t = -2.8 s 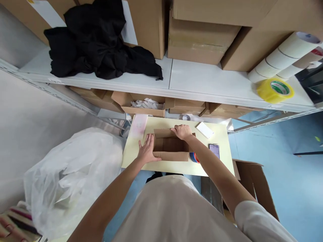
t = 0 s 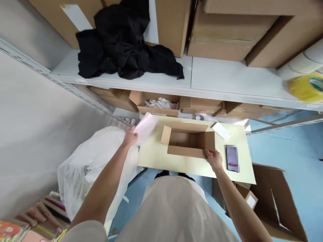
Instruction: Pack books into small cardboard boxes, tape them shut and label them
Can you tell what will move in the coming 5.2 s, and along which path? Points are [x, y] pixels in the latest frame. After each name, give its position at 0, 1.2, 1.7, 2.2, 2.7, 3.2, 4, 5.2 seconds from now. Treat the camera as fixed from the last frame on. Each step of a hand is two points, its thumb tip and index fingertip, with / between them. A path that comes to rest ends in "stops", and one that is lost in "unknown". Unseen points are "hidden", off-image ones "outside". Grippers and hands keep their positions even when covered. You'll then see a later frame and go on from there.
pink wrapped book: [145, 128] [189, 145] [187, 142] [187, 142] [187, 142] [187, 142] hidden hidden
blue and orange tape dispenser: [223, 162] [223, 162] [223, 162] [223, 162] [223, 162] [223, 162] [223, 162] [219, 153]
left hand: [135, 134]/[137, 128] [175, 142]/[175, 132] [165, 146]/[165, 135] [169, 157]/[173, 142] [172, 142]/[169, 140] [174, 142]/[169, 138] [173, 145]/[168, 142] [182, 154]/[183, 141]

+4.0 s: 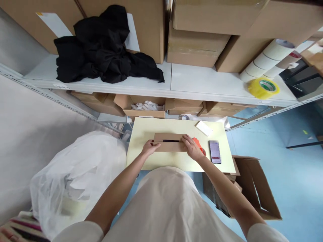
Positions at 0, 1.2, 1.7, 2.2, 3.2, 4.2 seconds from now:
blue and orange tape dispenser: [198, 147] [201, 146] [201, 136] [169, 145] stops
left hand: [161, 144]/[156, 143] [170, 152]/[170, 140] [168, 154]/[170, 142] [166, 157]/[168, 146] [167, 138]/[168, 140] [165, 137]/[168, 140]
right hand: [187, 147]/[181, 138] [193, 152]/[196, 150] [203, 140]/[202, 144] [180, 137]/[189, 142] stops

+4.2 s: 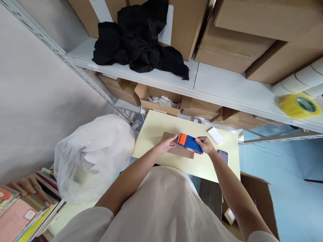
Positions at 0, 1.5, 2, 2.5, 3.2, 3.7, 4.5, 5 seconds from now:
blue and orange tape dispenser: [190, 143] [187, 145] [187, 145] [204, 151] [205, 154] [207, 158] [207, 150] [208, 153]
left hand: [177, 134]/[179, 139] [162, 136]/[163, 139] [166, 151]/[167, 130] [168, 152]/[174, 132] [199, 164]/[203, 145] [196, 162]/[202, 148] [190, 148]/[194, 137] [168, 141]/[166, 134]
right hand: [195, 139]/[200, 147] [190, 140]/[197, 148] [190, 140]/[197, 148] [207, 146]/[214, 154] [208, 149]/[213, 156] [212, 154]/[216, 159] [209, 156]/[210, 156] [200, 161]/[208, 150]

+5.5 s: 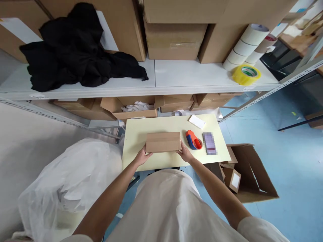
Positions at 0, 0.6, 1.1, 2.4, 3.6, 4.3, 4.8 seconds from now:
small cardboard box: [163, 142] [161, 143] [162, 139] [175, 133] [175, 138] [171, 142] [168, 143]
blue and orange tape dispenser: [194, 141] [194, 141] [194, 141] [194, 143] [192, 145] [190, 160] [185, 161]
left hand: [153, 153]/[149, 142] [148, 142]/[147, 141] [151, 147]/[145, 139] [186, 133]/[184, 129] [191, 135]/[186, 137] [179, 139]/[175, 138] [176, 142]/[175, 138]
right hand: [176, 151]/[179, 138] [175, 138]/[176, 138] [175, 147]/[177, 140] [198, 148]/[200, 151] [197, 149]/[197, 155] [192, 159]/[188, 166] [186, 159]/[181, 165]

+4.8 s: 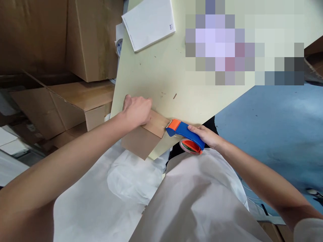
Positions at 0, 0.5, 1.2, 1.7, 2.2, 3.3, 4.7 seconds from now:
small cardboard box: [144, 133] [143, 138] [136, 140] [138, 141] [126, 139] [128, 134] [128, 131]
blue and orange tape dispenser: [186, 135] [183, 139] [147, 111] [189, 137] [161, 124] [149, 108] [143, 105]
left hand: [155, 116]/[150, 108] [154, 133]/[157, 114] [139, 128]/[123, 110] [138, 129]/[120, 111] [121, 128]/[104, 115] [125, 132]/[110, 124] [136, 135]/[104, 113]
right hand: [188, 127]/[187, 137] [186, 129]/[183, 137] [146, 95]/[148, 106] [186, 121]/[187, 130] [155, 108]/[160, 116] [144, 93]/[148, 102] [142, 91]/[148, 105]

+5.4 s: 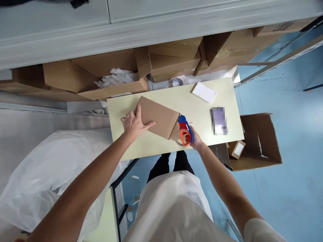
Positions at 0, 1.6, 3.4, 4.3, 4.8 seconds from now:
small cardboard box: [157, 118] [153, 124] [154, 128] [162, 129] [165, 125]
blue and orange tape dispenser: [184, 132] [194, 120] outside stops
left hand: [153, 123]/[138, 106] [166, 128]/[158, 107] [127, 125]/[132, 127] [144, 135]/[139, 132] [165, 113]/[161, 108]
right hand: [189, 126]/[183, 131] [182, 113]/[189, 109] [179, 118]/[177, 118] [185, 128]/[186, 124] [203, 103]/[201, 96]

